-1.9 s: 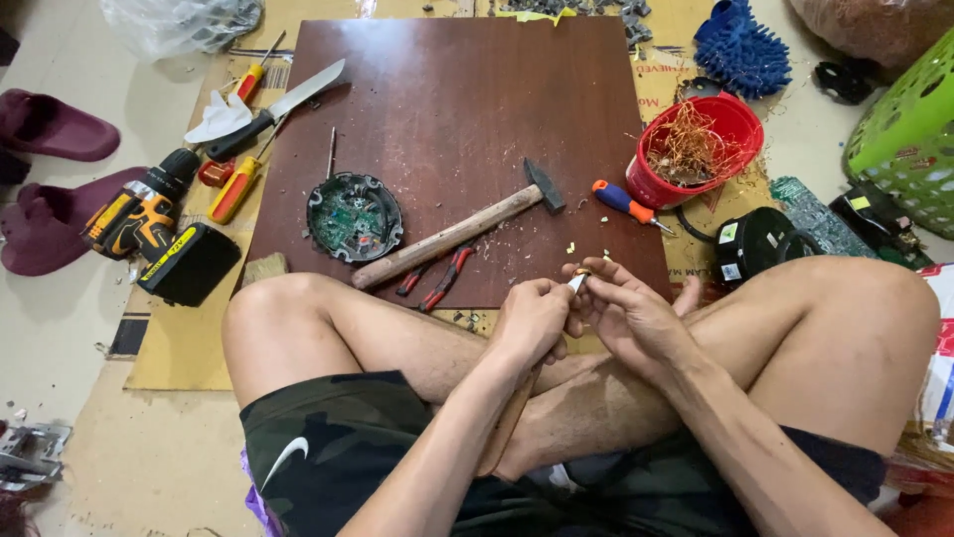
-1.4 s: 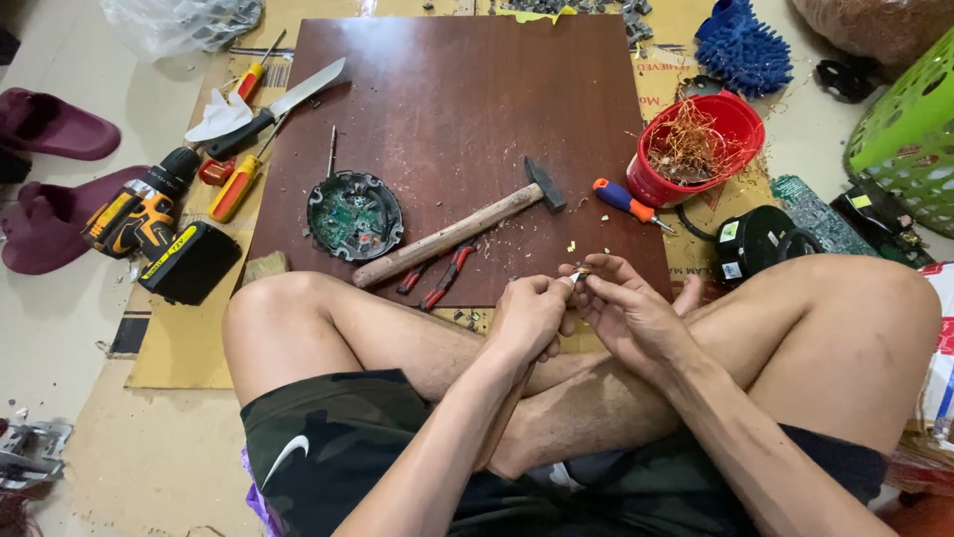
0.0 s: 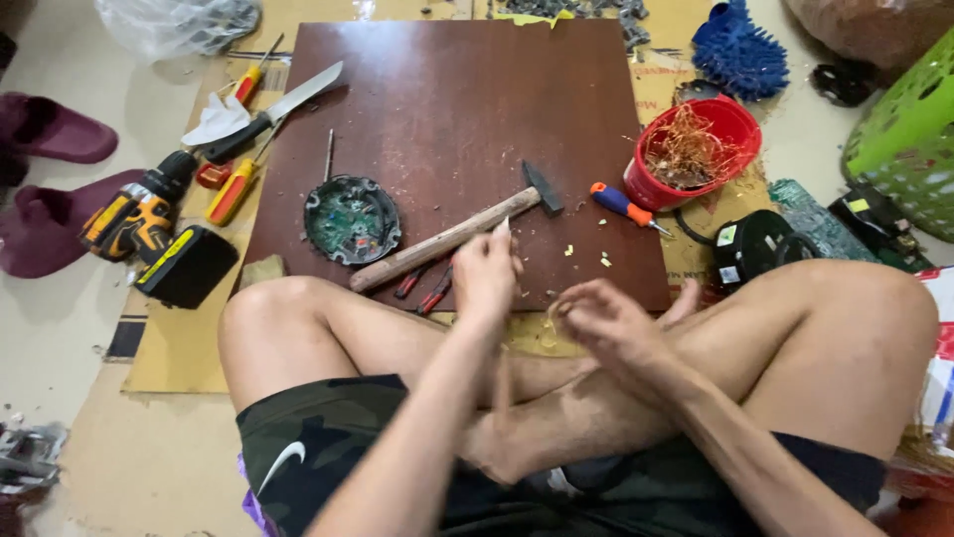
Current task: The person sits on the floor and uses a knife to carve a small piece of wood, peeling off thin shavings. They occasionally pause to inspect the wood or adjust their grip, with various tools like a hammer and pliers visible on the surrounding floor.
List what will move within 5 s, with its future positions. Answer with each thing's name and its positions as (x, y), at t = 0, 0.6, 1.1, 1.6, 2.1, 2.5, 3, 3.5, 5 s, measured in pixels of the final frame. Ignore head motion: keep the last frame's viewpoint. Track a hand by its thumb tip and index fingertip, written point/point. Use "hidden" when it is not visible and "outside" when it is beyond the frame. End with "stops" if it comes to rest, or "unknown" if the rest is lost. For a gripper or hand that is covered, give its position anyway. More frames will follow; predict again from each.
wooden-handled knife: (502, 340) (516, 391) (527, 393) (519, 348) (517, 391) (520, 388) (523, 392) (495, 335) hidden
small dark piece with copper wire: (558, 310) (572, 285) (573, 288) (557, 315) (574, 282) (573, 285) (571, 290) (583, 288) (579, 277)
left hand: (503, 229)/(515, 253) (560, 291)/(570, 312) (561, 292)/(574, 313) (518, 246)/(534, 269) (558, 295)/(566, 320) (560, 294)/(570, 319) (557, 296)/(569, 320) (548, 279)/(549, 283) (571, 290)/(571, 266)
right hand: (563, 314)/(559, 291) (581, 288)/(577, 267) (580, 288)/(577, 268) (563, 316)/(556, 294) (582, 285)/(577, 267) (582, 288)/(577, 270) (578, 290)/(572, 273) (588, 282)/(574, 270) (597, 270)/(589, 268)

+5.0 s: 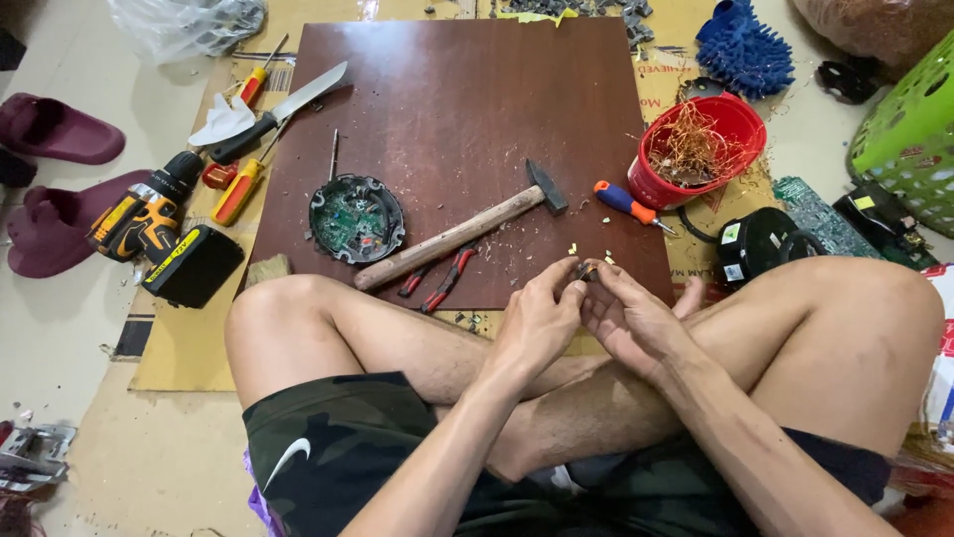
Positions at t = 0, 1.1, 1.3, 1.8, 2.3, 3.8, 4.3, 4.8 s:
wooden-handled knife: hidden hidden hidden hidden (515, 342) (503, 331) (476, 362) (499, 373)
small dark piece with copper wire: (584, 272) (585, 274) (581, 275) (579, 275) (575, 281) (559, 294) (567, 282) (541, 296)
left hand: (577, 284)/(577, 260) (581, 288)/(583, 266) (574, 286)/(578, 262) (575, 289)/(578, 271) (568, 282)/(565, 283) (557, 281)/(550, 304) (524, 263)/(539, 310) (540, 301)/(549, 321)
right hand: (602, 265)/(594, 264) (597, 270)/(591, 264) (590, 274)/(583, 263) (585, 275)/(584, 268) (583, 280)/(583, 267) (570, 296)/(567, 283) (577, 284)/(575, 276) (546, 298)/(540, 286)

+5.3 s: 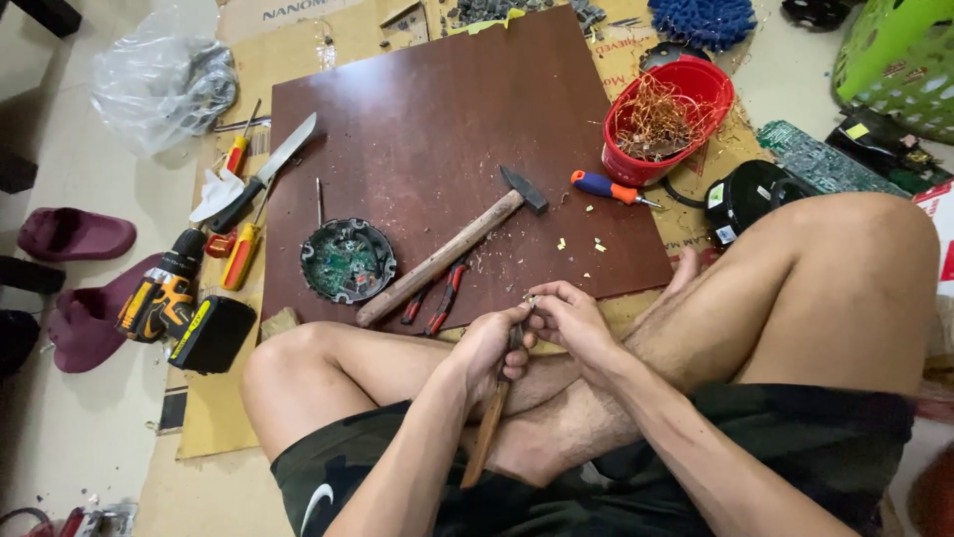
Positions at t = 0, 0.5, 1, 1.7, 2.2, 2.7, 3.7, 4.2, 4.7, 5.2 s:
wooden-handled knife: (502, 386) (508, 380) (506, 386) (515, 380) (510, 390) (511, 389) (514, 388) (517, 382) stops
right hand: (533, 302)/(529, 293) (544, 290)/(541, 283) (545, 291)/(537, 279) (548, 296)/(541, 285) (548, 295)/(542, 284) (549, 295)/(543, 285) (551, 285)/(542, 283) (550, 288)/(541, 284) (547, 292)/(536, 287) (546, 297)/(533, 294)

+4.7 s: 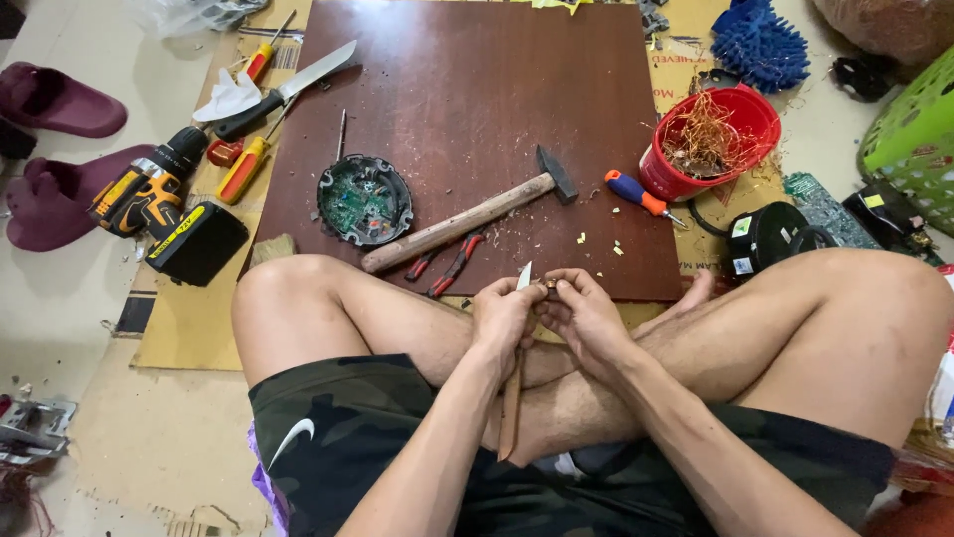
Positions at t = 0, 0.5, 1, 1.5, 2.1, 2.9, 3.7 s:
left hand: (544, 293)/(539, 295) (549, 298)/(542, 305) (544, 298)/(538, 287) (541, 300)/(537, 303) (543, 294)/(535, 304) (530, 283)/(536, 308) (534, 275)/(540, 282)
right hand: (558, 282)/(548, 274) (555, 287)/(542, 281) (553, 286)/(541, 280) (550, 289)/(544, 281) (545, 289)/(538, 282) (542, 291)/(537, 286) (564, 257)/(553, 285)

